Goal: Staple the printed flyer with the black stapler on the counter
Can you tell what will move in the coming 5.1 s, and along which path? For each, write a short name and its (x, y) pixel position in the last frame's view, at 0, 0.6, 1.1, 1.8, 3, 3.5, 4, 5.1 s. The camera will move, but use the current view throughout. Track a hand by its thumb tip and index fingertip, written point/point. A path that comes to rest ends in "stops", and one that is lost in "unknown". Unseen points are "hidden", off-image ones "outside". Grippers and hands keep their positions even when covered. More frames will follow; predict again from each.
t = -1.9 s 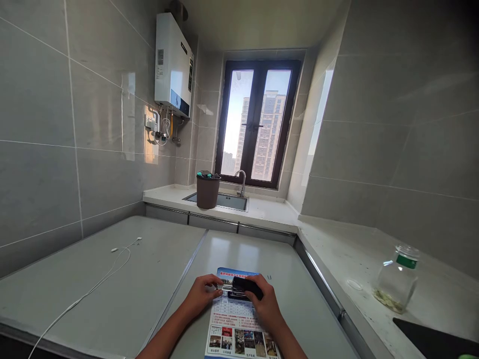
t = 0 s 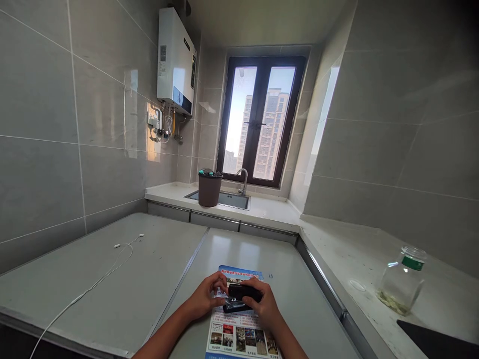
left hand: (229, 305)/(226, 288) (230, 305)/(224, 288) (230, 305)/(225, 289) (228, 306)/(222, 288) (229, 297)/(224, 288) (225, 295)/(224, 289) stops

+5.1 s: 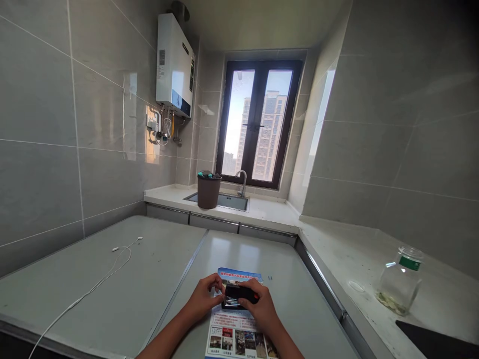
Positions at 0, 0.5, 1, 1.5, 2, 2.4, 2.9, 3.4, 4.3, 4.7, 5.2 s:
black stapler: (239, 295) (240, 296) (240, 297) (240, 297) (240, 298) (240, 297) (240, 298) (240, 298) (256, 277) (265, 281) (263, 281)
left hand: (225, 296)/(223, 292) (226, 297)/(222, 292) (225, 299)/(220, 294) (225, 299)/(219, 294) (224, 300)/(219, 294) (225, 299)/(219, 294) (226, 299)/(219, 294) (225, 300)/(219, 294) (212, 285)/(216, 282) (212, 289)/(217, 282) (222, 299)/(228, 287)
right hand: (238, 299)/(238, 286) (238, 300)/(238, 286) (239, 301)/(238, 287) (239, 300)/(239, 287) (239, 301)/(238, 288) (239, 300)/(239, 287) (239, 301)/(239, 288) (239, 300)/(238, 288) (258, 278)/(260, 272) (268, 277)/(270, 275) (265, 276)/(268, 275)

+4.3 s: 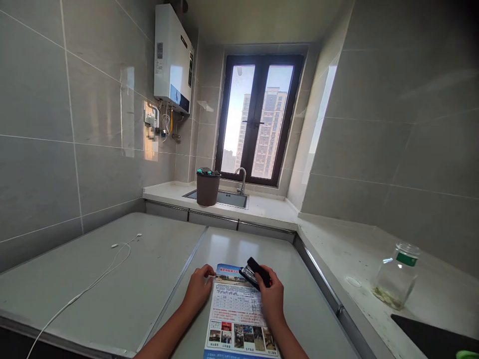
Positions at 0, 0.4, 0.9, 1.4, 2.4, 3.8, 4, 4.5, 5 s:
black stapler: (255, 273) (263, 276) (261, 277) (262, 277) (260, 278) (258, 281) (258, 281) (253, 288) (251, 292)
printed flyer: (239, 313) (240, 313) (246, 315) (246, 317) (243, 316) (221, 280) stops
left hand: (211, 280)/(215, 278) (211, 285)/(216, 278) (221, 295)/(227, 283) (217, 295)/(226, 278) (222, 289)/(229, 288) (204, 269)/(210, 258) (204, 270)/(211, 259) stops
right hand: (257, 273)/(259, 268) (267, 272)/(269, 271) (264, 272)/(266, 271) (264, 272)/(266, 271) (261, 272)/(262, 270) (261, 279)/(262, 272) (261, 280)/(260, 273) (253, 276)/(251, 282) (249, 280)/(250, 291)

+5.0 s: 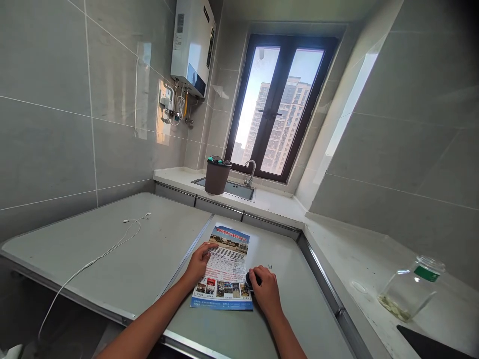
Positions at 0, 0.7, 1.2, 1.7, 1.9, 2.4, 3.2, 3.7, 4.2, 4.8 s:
black stapler: (252, 280) (247, 284) (244, 283) (244, 285) (243, 284) (243, 284) (253, 285) (250, 284) (267, 268) (236, 277)
printed flyer: (225, 267) (227, 270) (226, 270) (226, 270) (226, 270) (226, 270) (223, 270) (225, 274) (227, 276) (234, 301)
left hand: (210, 255)/(217, 247) (213, 255)/(220, 248) (214, 255)/(220, 248) (214, 254)/(220, 248) (213, 256)/(220, 248) (213, 256)/(219, 248) (210, 258)/(218, 249) (209, 260)/(215, 251) (211, 261)/(215, 248) (220, 267)/(224, 262)
right hand: (252, 269)/(252, 280) (249, 272)/(247, 283) (248, 273)/(246, 283) (247, 273)/(245, 283) (247, 273)/(245, 283) (246, 274)/(244, 283) (242, 278)/(242, 281) (246, 287)/(248, 279) (270, 271)/(269, 262) (240, 282)/(237, 268)

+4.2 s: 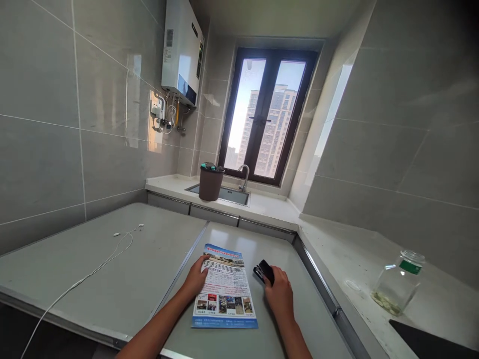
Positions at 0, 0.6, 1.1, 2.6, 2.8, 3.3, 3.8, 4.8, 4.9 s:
black stapler: (264, 273) (233, 285) (260, 296) (235, 290) (250, 296) (242, 292) (240, 288) (236, 283) (236, 283)
printed flyer: (225, 285) (232, 311) (254, 316) (227, 308) (243, 312) (235, 303) stops
left hand: (207, 271)/(211, 257) (216, 276)/(221, 271) (215, 270)/(215, 269) (184, 253)/(180, 266) (197, 255)/(190, 267) (212, 263)/(203, 275) (223, 277)/(223, 287) (217, 292)/(222, 282) (217, 292)/(222, 283)
right hand: (267, 277)/(266, 268) (237, 290)/(234, 276) (262, 301)/(259, 289) (224, 270)/(218, 267) (236, 275)/(231, 270) (239, 265)/(237, 270) (246, 302)/(243, 286) (243, 288)/(238, 275) (242, 286)/(239, 272)

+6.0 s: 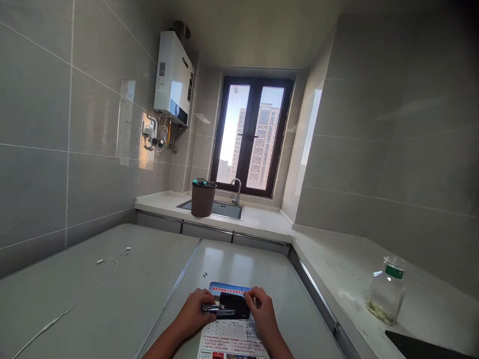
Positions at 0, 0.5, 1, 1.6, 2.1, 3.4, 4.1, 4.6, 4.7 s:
black stapler: (233, 307) (230, 304) (226, 302) (243, 291) (234, 304) (230, 300) stops
left hand: (214, 317)/(215, 309) (216, 301)/(213, 299) (210, 289)/(213, 292) (210, 292)/(210, 295) (217, 296)/(214, 311) (223, 325)/(225, 307) (221, 324)/(230, 299) (222, 330)/(229, 318) (223, 331)/(229, 321)
right hand: (245, 295)/(247, 302) (246, 319)/(234, 300) (242, 308)/(228, 296) (245, 297)/(245, 289) (237, 310)/(240, 297) (223, 322)/(216, 316) (240, 304)/(232, 299) (230, 313)/(225, 311) (229, 314)/(225, 312)

